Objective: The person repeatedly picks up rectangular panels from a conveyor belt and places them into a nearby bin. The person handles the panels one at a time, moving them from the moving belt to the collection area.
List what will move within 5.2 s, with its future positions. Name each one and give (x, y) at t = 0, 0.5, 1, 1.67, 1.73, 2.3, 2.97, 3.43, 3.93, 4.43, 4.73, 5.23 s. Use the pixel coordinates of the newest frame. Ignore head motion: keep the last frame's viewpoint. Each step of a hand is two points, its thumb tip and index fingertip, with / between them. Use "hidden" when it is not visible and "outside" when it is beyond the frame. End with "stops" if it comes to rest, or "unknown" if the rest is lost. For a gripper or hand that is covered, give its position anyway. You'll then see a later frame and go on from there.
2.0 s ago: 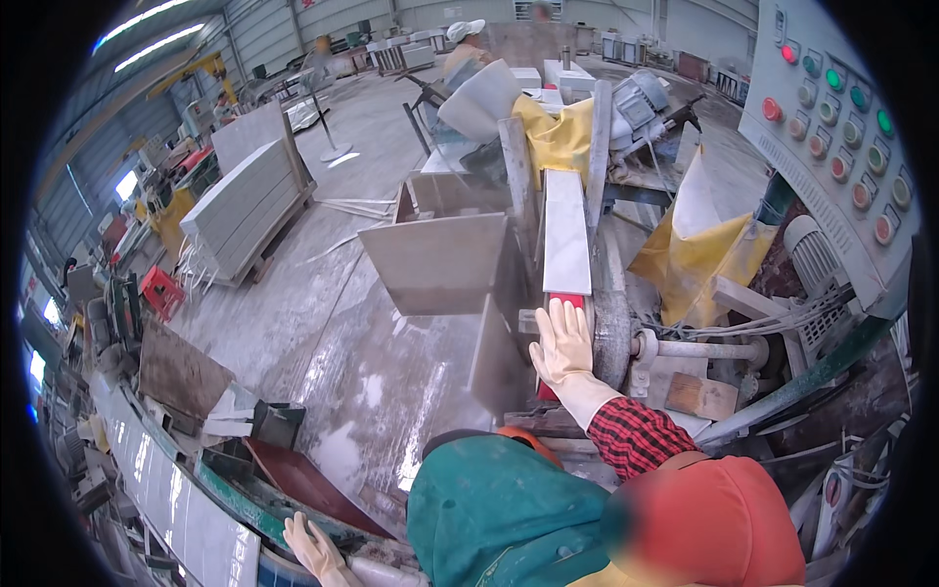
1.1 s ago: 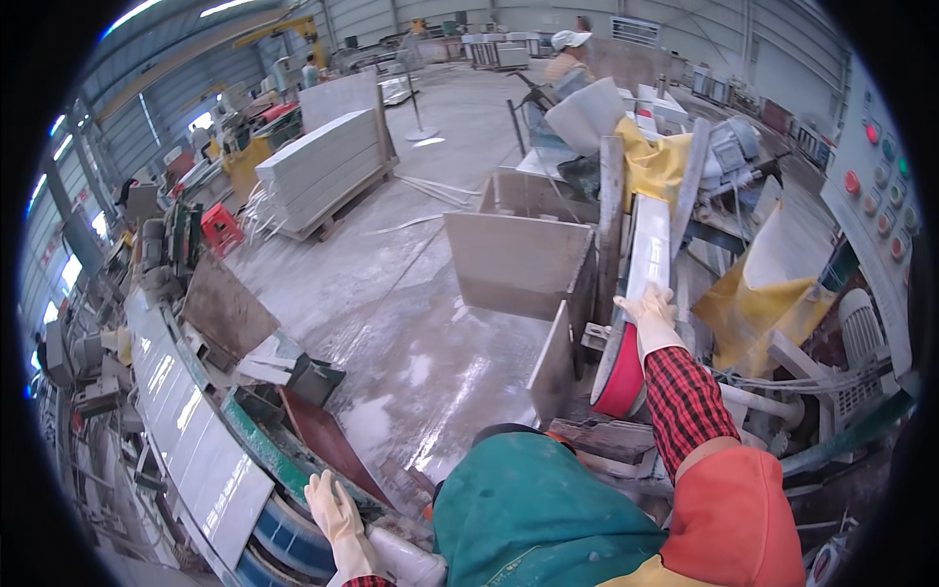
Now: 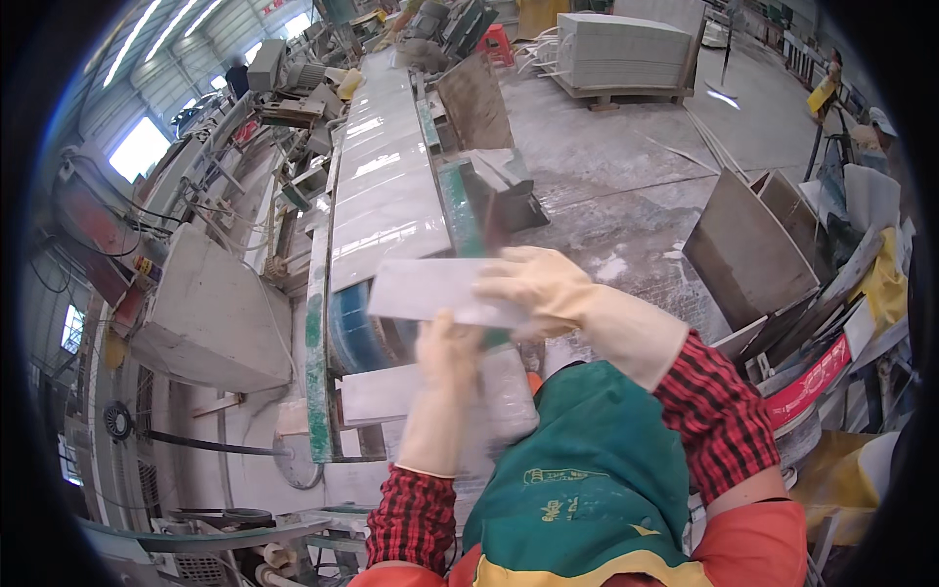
white rectangular stone panel: (448, 291) (392, 290) (392, 286) (392, 284) (395, 283) (391, 282) (391, 273) (392, 260) stops
left hand: (446, 308)/(441, 292) (386, 306)/(378, 301) (380, 300)/(379, 296) (382, 293)/(382, 292) (383, 293)/(384, 292) (377, 293)/(379, 292) (375, 298)/(376, 293) (365, 320)/(372, 296) (476, 285)/(462, 258) (489, 295)/(477, 269) stops
right hand: (526, 323)/(487, 280) (729, 309)/(734, 279) (795, 363)/(811, 351) (788, 372)/(804, 356) (787, 373)/(803, 356) (778, 377)/(797, 359) (767, 382)/(786, 362) (771, 374)/(789, 353) (814, 351)/(833, 340) (816, 355)/(833, 352) (812, 356)/(830, 353) (805, 364)/(827, 356)

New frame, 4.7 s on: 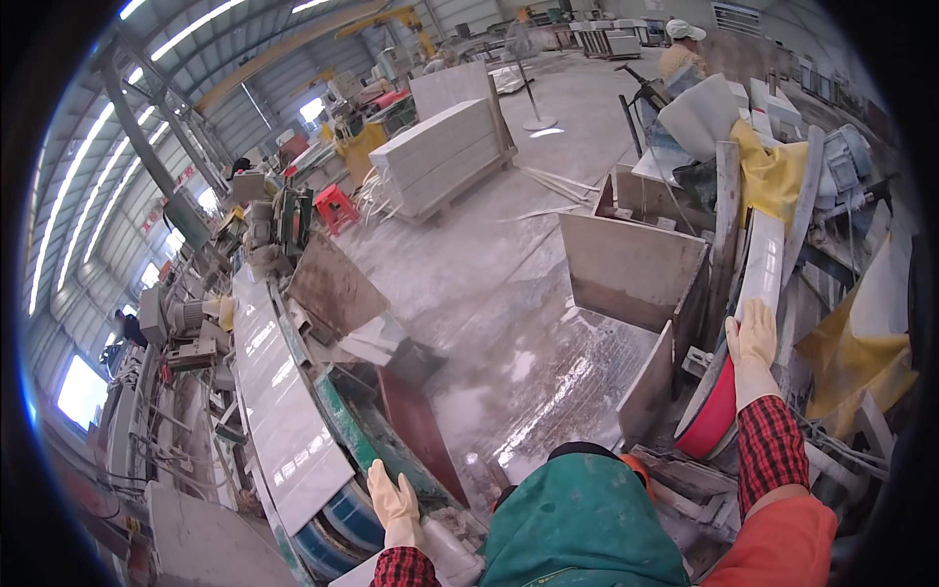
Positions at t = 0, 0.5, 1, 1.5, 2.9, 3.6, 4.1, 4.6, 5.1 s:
white rectangular stone panel: (763, 261) (763, 261) (763, 261) (763, 261) (762, 279) (701, 276) (348, 487) (325, 508) (325, 502)
left hand: (400, 477)/(378, 462) (401, 477)/(378, 462) (399, 475)/(379, 462) (400, 475)/(380, 461) (395, 474)/(383, 459) (406, 466)/(389, 449) (360, 479)/(367, 463) (324, 519)/(328, 513) (321, 516)/(330, 506)
right hand: (733, 321)/(751, 301) (732, 332)/(750, 306) (729, 336)/(746, 312) (727, 342)/(743, 321) (724, 344)/(752, 315) (708, 333)/(709, 287) (436, 481)/(382, 470) (607, 361)/(591, 333) (727, 343)/(732, 321)

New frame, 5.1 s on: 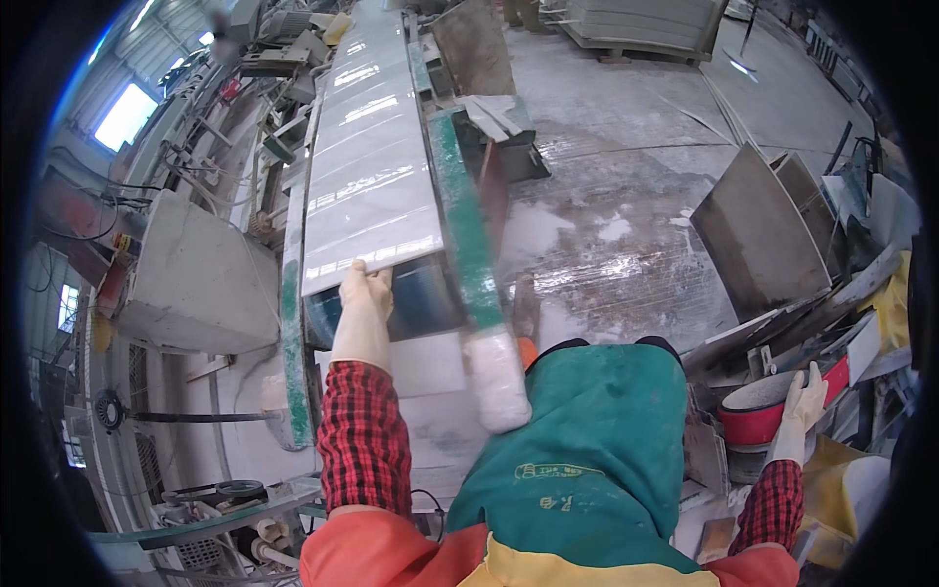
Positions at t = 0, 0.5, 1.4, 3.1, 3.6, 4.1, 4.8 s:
white rectangular stone panel: (373, 251) (372, 250) (385, 238) (362, 228) stops
left hand: (351, 265)/(367, 258) (349, 261)/(359, 253) (360, 264)/(373, 256) (507, 260)/(499, 231) stops

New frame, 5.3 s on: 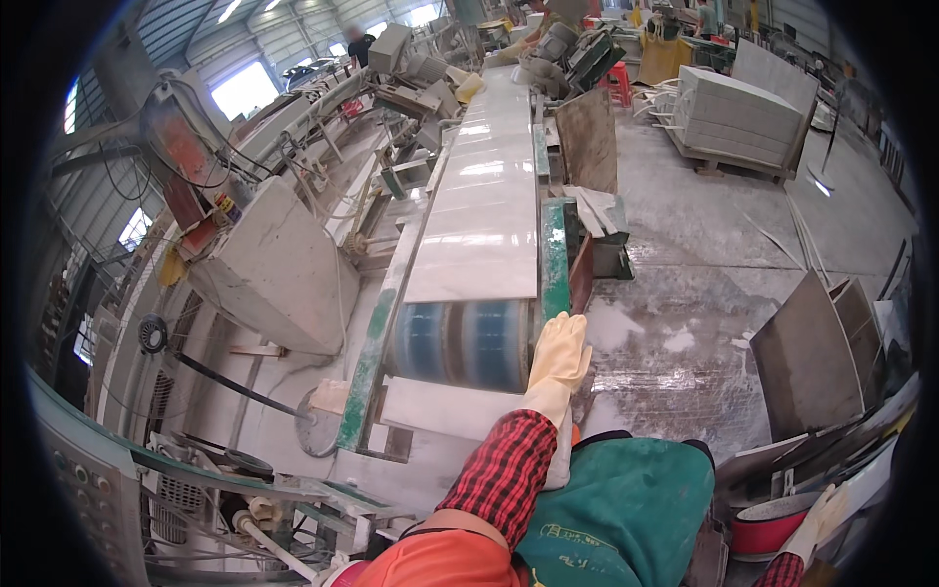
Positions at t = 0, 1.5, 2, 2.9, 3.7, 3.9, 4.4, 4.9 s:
white rectangular stone panel: (869, 477) (859, 487) (857, 498) (565, 334) (466, 307) stops
left hand: (588, 345)/(585, 320) (589, 344)/(584, 322) (600, 343)/(594, 322) (567, 337)/(568, 320) (452, 319)/(456, 315) (448, 312)/(453, 309) (455, 309)/(460, 308) (457, 308)/(457, 327)
right hand: (835, 488)/(847, 485) (819, 495)/(837, 493) (838, 503)/(843, 499) (635, 385)/(613, 345) (815, 500)/(832, 487) (814, 502)/(828, 491) (809, 505)/(820, 497) (801, 505)/(814, 497)

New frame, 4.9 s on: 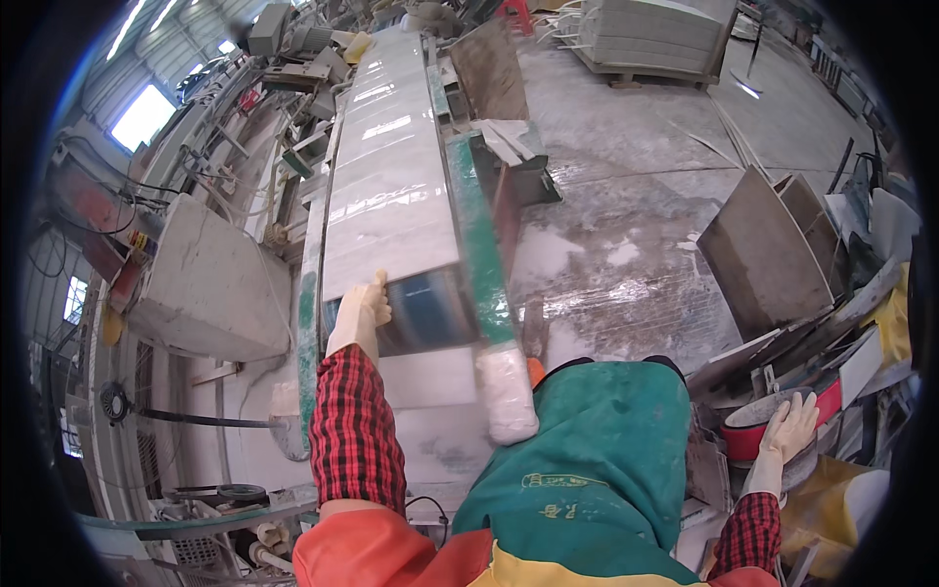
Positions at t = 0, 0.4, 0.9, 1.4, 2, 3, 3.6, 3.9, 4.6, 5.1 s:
white rectangular stone panel: (390, 264) (393, 242) stops
left hand: (382, 273)/(386, 293) (440, 261)/(429, 258) (520, 289)/(522, 261) (519, 286)/(522, 264) (512, 289)/(514, 267) (518, 287)/(518, 267) (522, 288)/(521, 268) stops
right hand: (791, 404)/(803, 395) (827, 380)/(843, 371) (834, 378)/(850, 375) (841, 377)/(838, 389) (834, 376)/(845, 378) (829, 381)/(841, 380) (826, 386)/(839, 384) (823, 387)/(836, 385) (820, 390)/(831, 390) (817, 394)/(826, 392)

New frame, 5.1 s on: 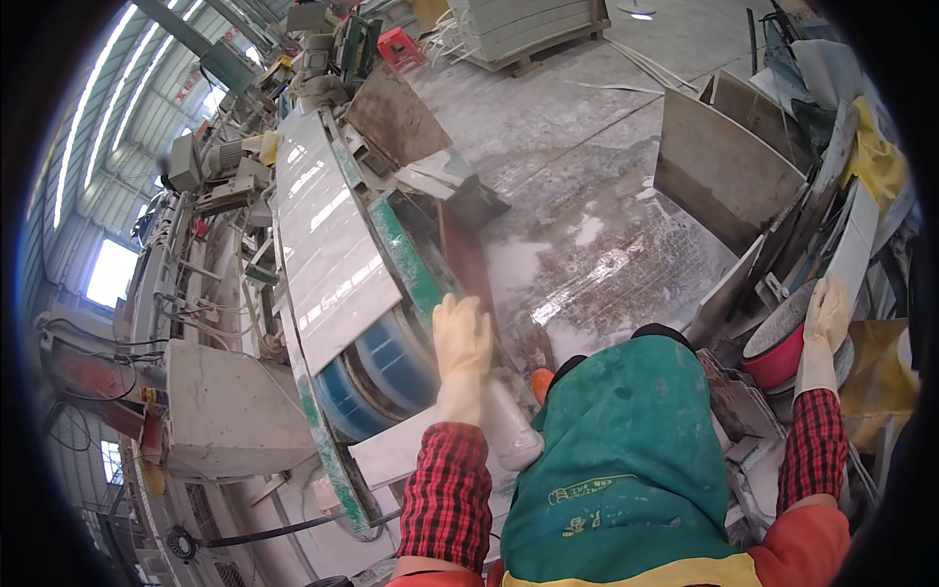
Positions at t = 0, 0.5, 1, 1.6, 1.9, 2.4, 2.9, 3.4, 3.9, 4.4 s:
white rectangular stone panel: (851, 247) (850, 254) (853, 253) (865, 240) (754, 183) (403, 340) (368, 342) stops
left hand: (484, 317)/(478, 303) (487, 318)/(478, 299) (485, 312)/(479, 303) (489, 312)/(486, 300) (528, 285)/(529, 267) (387, 366)/(392, 349) (362, 358)/(360, 353) (355, 357)/(363, 350) (353, 349)/(362, 343) (368, 354)/(379, 350)
right hand: (825, 282)/(833, 274) (820, 288)/(830, 277) (816, 306)/(843, 300) (856, 286)/(859, 271) (768, 271)/(766, 225) (491, 349)/(441, 337) (757, 261)/(757, 233) (818, 297)/(828, 279) (815, 303)/(826, 285) (811, 308)/(824, 289)

